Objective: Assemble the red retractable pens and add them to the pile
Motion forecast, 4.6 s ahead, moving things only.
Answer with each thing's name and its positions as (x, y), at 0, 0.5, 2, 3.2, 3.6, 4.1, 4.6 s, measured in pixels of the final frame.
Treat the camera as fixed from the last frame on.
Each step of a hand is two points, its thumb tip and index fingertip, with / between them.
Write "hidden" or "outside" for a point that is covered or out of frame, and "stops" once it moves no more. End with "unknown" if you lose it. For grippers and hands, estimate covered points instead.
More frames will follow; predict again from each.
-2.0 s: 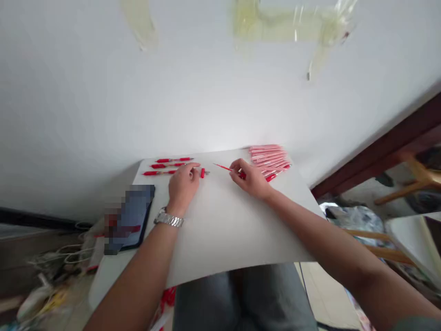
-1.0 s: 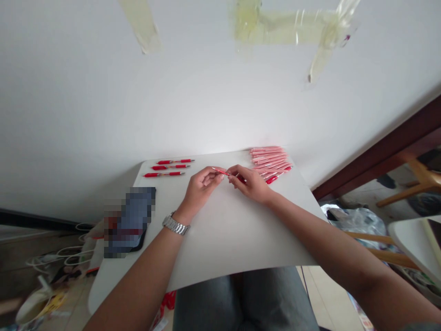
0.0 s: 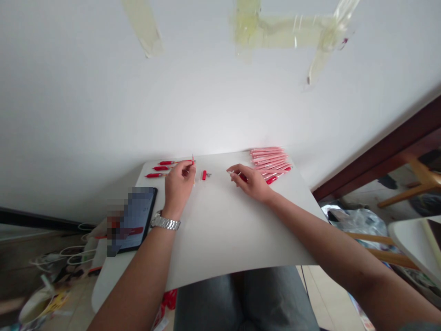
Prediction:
clear pen barrel with red clip: (240, 177) (240, 176) (237, 179) (233, 170) (234, 170) stops
left hand: (195, 166)/(195, 165) (199, 172)/(196, 171) (224, 180)/(226, 175) (216, 173)/(217, 171) (214, 173)/(216, 171) (198, 165)/(200, 167) (199, 165)/(200, 167)

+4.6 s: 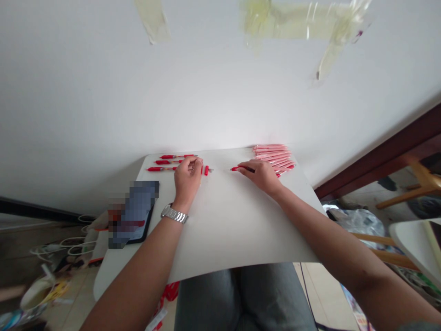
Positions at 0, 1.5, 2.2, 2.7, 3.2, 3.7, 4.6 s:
right hand: (237, 168)/(236, 169) (237, 169)/(236, 168) (240, 168)/(238, 165) (240, 167)/(237, 162) (239, 167)/(237, 161) (240, 165)/(240, 156) (240, 165)/(243, 160)

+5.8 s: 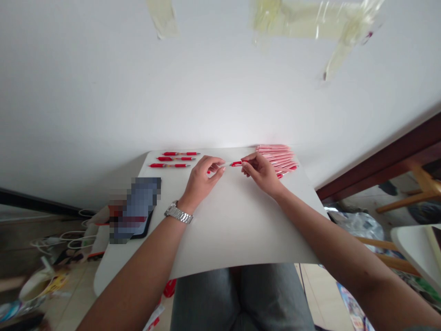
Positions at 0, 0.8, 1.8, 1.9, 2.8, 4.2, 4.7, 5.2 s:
clear pen barrel with red clip: (237, 164) (236, 173) stops
left hand: (224, 169)/(225, 164) (222, 167)/(226, 162) (199, 158)/(202, 157) (199, 158)/(202, 158) (198, 158)/(201, 160) (201, 158)/(203, 159) (208, 164)/(214, 161) (210, 168)/(218, 164)
right hand: (243, 164)/(244, 164) (236, 176)/(233, 170) (239, 175)/(235, 170) (239, 174)/(234, 169) (234, 178)/(243, 184) (237, 172)/(237, 171) stops

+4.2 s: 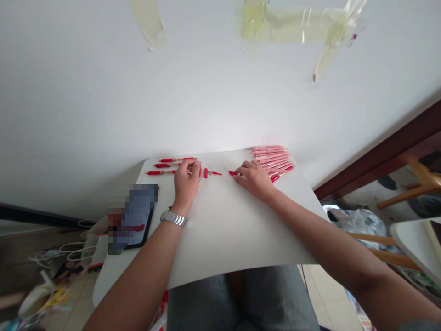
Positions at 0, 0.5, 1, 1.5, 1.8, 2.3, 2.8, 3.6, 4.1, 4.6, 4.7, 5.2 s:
left hand: (198, 164)/(200, 164) (205, 169)/(211, 165) (207, 173)/(216, 168) (207, 172)/(214, 169) (209, 169)/(213, 170) (208, 168)/(212, 170) (205, 167)/(210, 170) stops

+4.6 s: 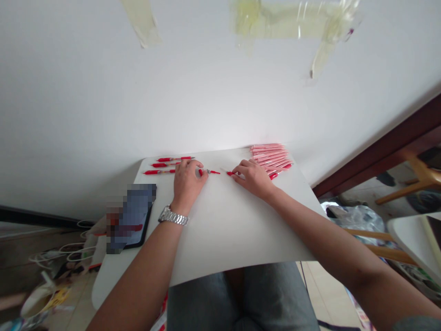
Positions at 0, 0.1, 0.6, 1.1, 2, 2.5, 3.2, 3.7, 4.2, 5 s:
small white plastic tube: hidden hidden hidden hidden (209, 164) (215, 165) (219, 166) (220, 167) (223, 165) (224, 164)
left hand: (204, 171)/(203, 168) (204, 171)/(204, 168) (204, 169)/(205, 169) (202, 161)/(199, 161) (208, 165)/(207, 161) (211, 165)/(214, 164) (214, 167)/(217, 165) (214, 167)/(217, 163) (210, 167)/(212, 164) (213, 173)/(215, 173)

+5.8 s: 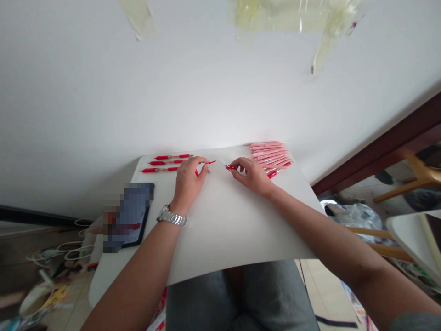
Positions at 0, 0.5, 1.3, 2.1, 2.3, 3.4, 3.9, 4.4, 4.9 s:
left hand: (207, 165)/(209, 164) (207, 161)/(208, 160) (212, 164)/(211, 161) (212, 164)/(211, 163) (212, 165)/(212, 164) (206, 161)/(208, 161) (198, 162)/(201, 161) (187, 161)/(191, 160) (195, 161)/(198, 160)

